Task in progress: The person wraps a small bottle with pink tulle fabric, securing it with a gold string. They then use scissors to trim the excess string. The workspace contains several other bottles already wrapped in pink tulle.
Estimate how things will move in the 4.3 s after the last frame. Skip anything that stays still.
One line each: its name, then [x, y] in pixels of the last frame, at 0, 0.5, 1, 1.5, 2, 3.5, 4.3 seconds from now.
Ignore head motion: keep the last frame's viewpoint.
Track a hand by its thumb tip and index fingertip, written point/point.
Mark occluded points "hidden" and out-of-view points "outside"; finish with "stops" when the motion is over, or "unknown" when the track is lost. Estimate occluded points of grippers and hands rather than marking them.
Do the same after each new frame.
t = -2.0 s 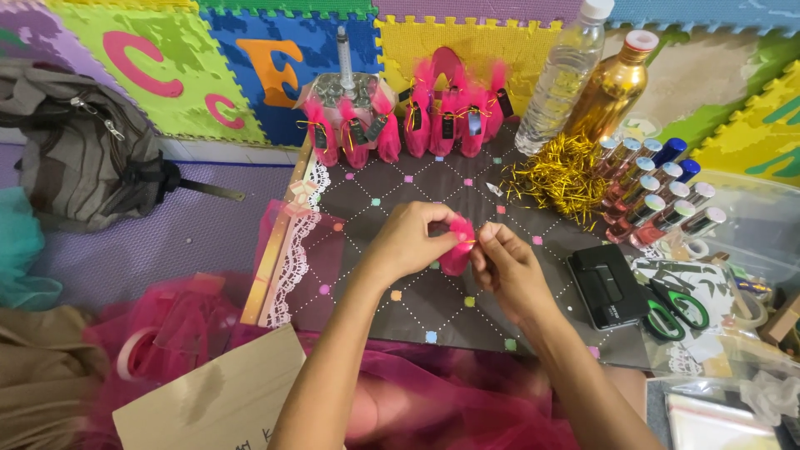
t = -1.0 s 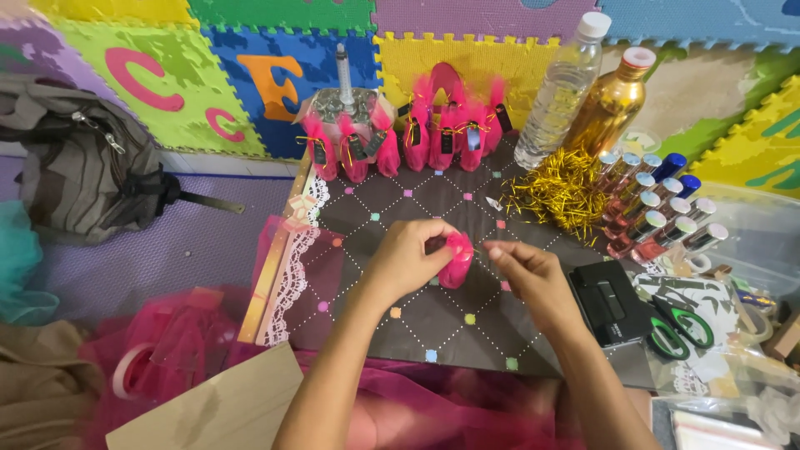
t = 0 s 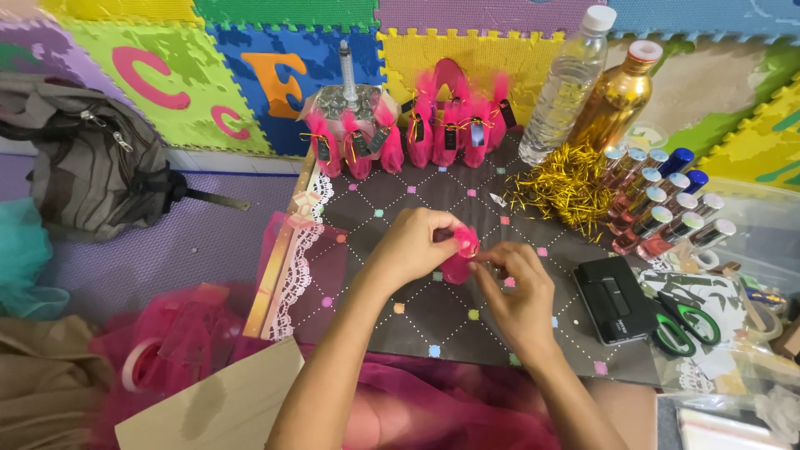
gold string tie: [471, 255] [474, 248] [472, 252] [475, 248] [472, 246] [482, 243] [479, 243]
left hand: [452, 244]/[462, 241] [456, 246]/[464, 238] [456, 249]/[462, 241] [454, 247]/[461, 240] [455, 248]/[460, 239] [463, 251]/[472, 242] [465, 249]/[480, 239]
right hand: [470, 264]/[476, 257] [474, 253]/[478, 253] [455, 264]/[476, 243] [483, 252]/[482, 255] [483, 249]/[477, 252] [477, 251]/[479, 244] [478, 243]/[477, 241]

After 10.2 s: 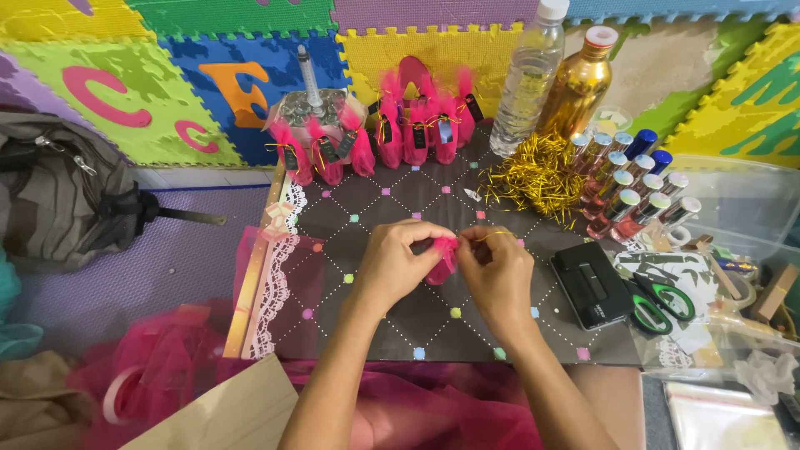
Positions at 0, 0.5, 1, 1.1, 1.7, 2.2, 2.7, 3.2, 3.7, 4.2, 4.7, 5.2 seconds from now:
gold string tie: [462, 238] [459, 236] [461, 236] [461, 239] [457, 250] [452, 257] [452, 254] [449, 254] [446, 251] [443, 253] [443, 255] [439, 261]
left hand: [441, 249]/[453, 238] [436, 249]/[448, 235] [441, 245]/[451, 230] [442, 244]/[452, 229] [437, 246]/[449, 221] [437, 239]/[442, 219] [438, 253]/[437, 218] [429, 235]/[428, 226] [425, 221]/[416, 221] [423, 214]/[411, 221] [427, 216]/[423, 207] [387, 251]/[385, 238]
right hand: [464, 246]/[464, 248] [456, 240]/[454, 239] [457, 240]/[459, 243] [457, 242]/[460, 251] [458, 258]/[463, 266] [458, 269]/[457, 275] [461, 265]/[459, 267] [461, 266]/[459, 269] [461, 272]/[456, 275] [456, 279]/[451, 284] [461, 280]/[463, 278] [506, 241]/[505, 239]

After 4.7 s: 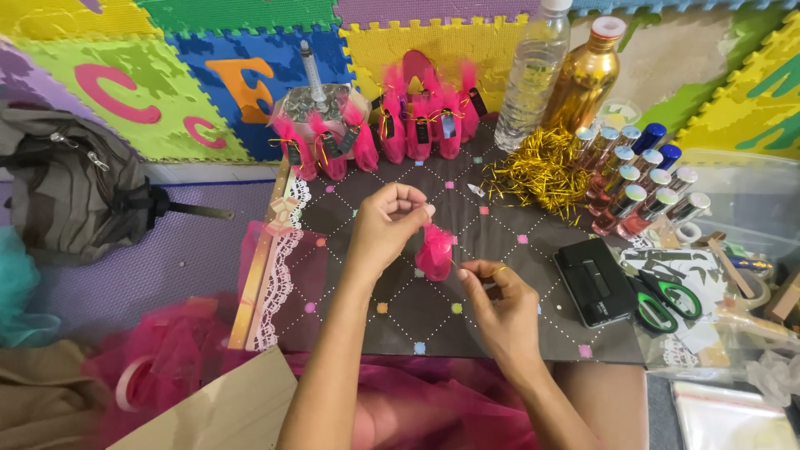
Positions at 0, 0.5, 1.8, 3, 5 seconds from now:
gold string tie: [445, 250] [440, 256] [438, 240] [444, 238] [454, 223]
left hand: [429, 211]/[425, 202] [388, 246]/[386, 233] [431, 256]/[405, 230] [417, 267]/[406, 252] [676, 331]/[680, 330]
right hand: [462, 275]/[464, 274] [508, 236]/[507, 234] [445, 237]/[447, 234] [453, 243]/[455, 229] outside

